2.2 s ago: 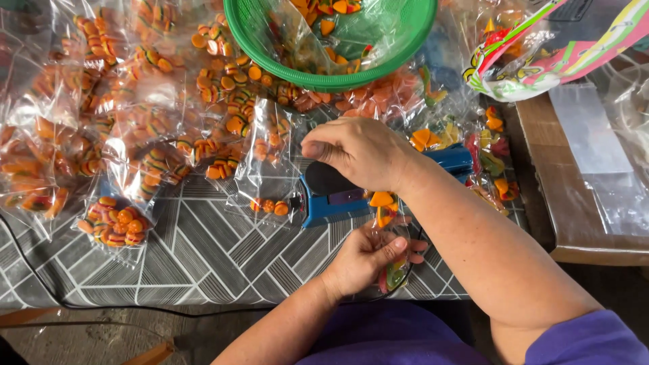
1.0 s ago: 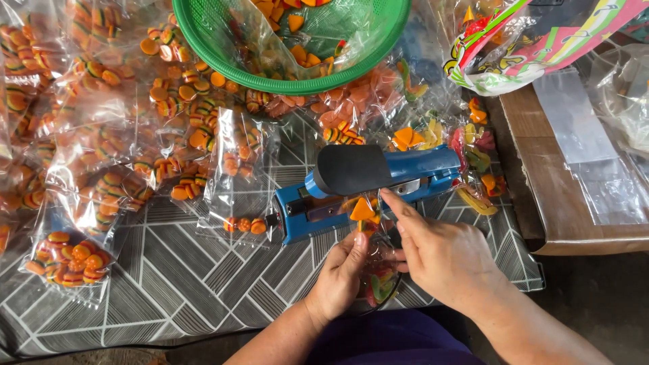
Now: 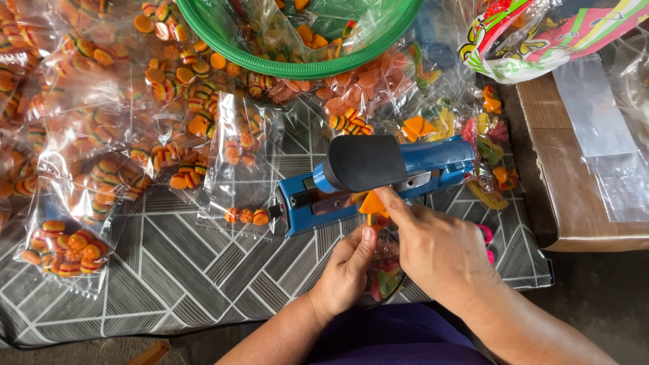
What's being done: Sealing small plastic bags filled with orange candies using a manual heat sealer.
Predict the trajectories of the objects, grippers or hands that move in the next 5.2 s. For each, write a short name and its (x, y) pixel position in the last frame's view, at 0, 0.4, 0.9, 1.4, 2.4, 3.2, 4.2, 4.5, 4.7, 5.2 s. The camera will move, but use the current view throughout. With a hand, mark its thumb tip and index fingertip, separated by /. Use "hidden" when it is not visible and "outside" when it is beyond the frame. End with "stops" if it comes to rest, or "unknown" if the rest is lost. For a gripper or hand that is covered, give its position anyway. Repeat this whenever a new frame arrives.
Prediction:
blue heat sealer with black-padded lever: (379, 172) (379, 172) (379, 172) (379, 172) (371, 185) stops
left hand: (373, 231)/(386, 247) (372, 230)/(400, 222) (380, 235)/(393, 246) (376, 232)/(400, 221) (390, 243)/(411, 235) (390, 240)/(412, 248) (389, 240)/(410, 246) stops
right hand: (402, 229)/(382, 186) (413, 225)/(395, 180) (392, 232)/(369, 192) (332, 176)/(288, 125) (260, 160)/(309, 178) (257, 160)/(304, 183) (253, 174)/(276, 169) stops

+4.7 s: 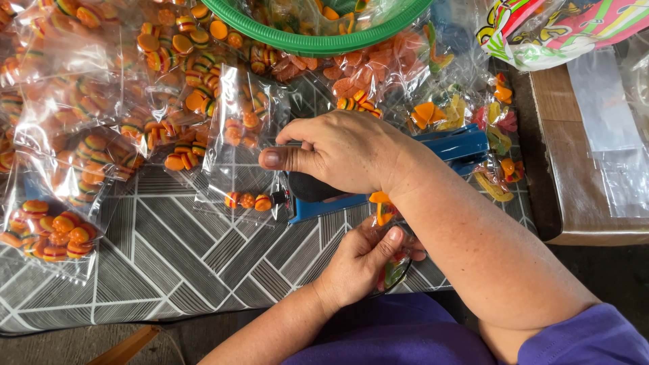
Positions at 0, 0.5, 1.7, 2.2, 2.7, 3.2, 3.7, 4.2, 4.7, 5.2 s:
blue heat sealer with black-padded lever: (380, 173) (380, 173) (381, 173) (380, 173) (380, 172) (381, 173) (380, 173) (373, 178) (365, 179) (366, 181)
left hand: (399, 231)/(418, 233) (400, 231)/(418, 234) (406, 237)/(422, 248) (406, 237)/(422, 248) (406, 236)/(422, 248) (406, 236)/(420, 244) (405, 235)/(415, 234) (408, 233)/(410, 224) (405, 227)/(412, 217) (398, 228)/(404, 221)
right hand: (264, 158)/(282, 156) (263, 158)/(281, 156) (262, 158)/(281, 158) (258, 157)/(281, 165) (258, 158)/(280, 169) (260, 157)/(278, 144) (266, 165)/(276, 137) (279, 135)/(282, 141) (307, 111)/(294, 124) (334, 153)/(306, 138)

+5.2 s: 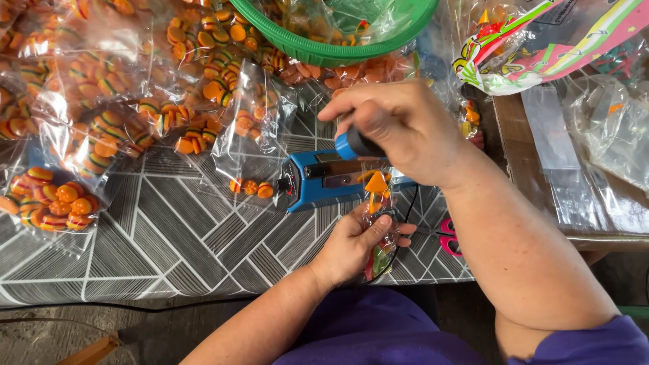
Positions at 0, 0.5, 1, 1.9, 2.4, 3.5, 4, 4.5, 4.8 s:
clear bag of orange and mixed-color gummies: (380, 211) (384, 209) (407, 198) (409, 196) (408, 197) (402, 205) stops
blue heat sealer with black-padded lever: (373, 157) (366, 158) (384, 149) (375, 150) (370, 158) (378, 164) stops
left hand: (388, 218)/(392, 215) (386, 205)/(401, 217) (408, 196)/(417, 219) (408, 194)/(427, 205) (407, 195)/(417, 214) (429, 222)/(429, 222) (428, 217)/(427, 208) stops
right hand: (363, 114)/(323, 120) (329, 113)/(300, 121) (479, 46)/(389, 66) (394, 75)/(339, 99) (369, 87)/(328, 111) (336, 108)/(332, 134) (334, 106)/(343, 136) (334, 105)/(334, 134) (334, 106)/(331, 130)

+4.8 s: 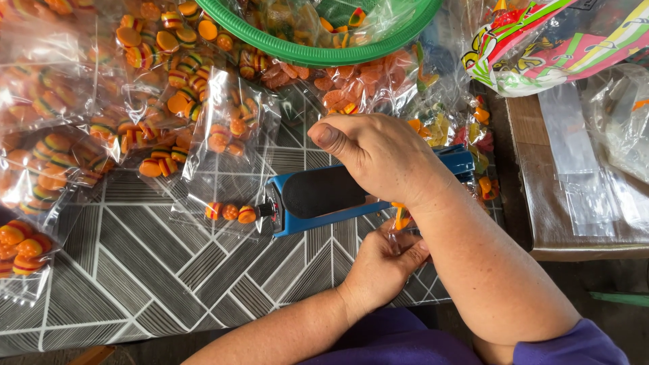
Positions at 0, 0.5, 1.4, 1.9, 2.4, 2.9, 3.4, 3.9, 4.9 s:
left hand: (431, 243)/(429, 230) (431, 244)/(429, 226) (431, 244)/(428, 243) (430, 245)/(426, 233) (430, 244)/(426, 232) (435, 240)/(431, 237) (407, 220)/(427, 222) (403, 225)/(425, 225) (401, 223)/(417, 230)
right hand: (317, 132)/(318, 147) (319, 131)/(322, 149) (316, 132)/(318, 146) (312, 136)/(316, 149) (312, 134)/(319, 150) (307, 128)/(327, 155) (355, 111)/(331, 133) (479, 236)/(468, 221) (421, 223)/(420, 184)

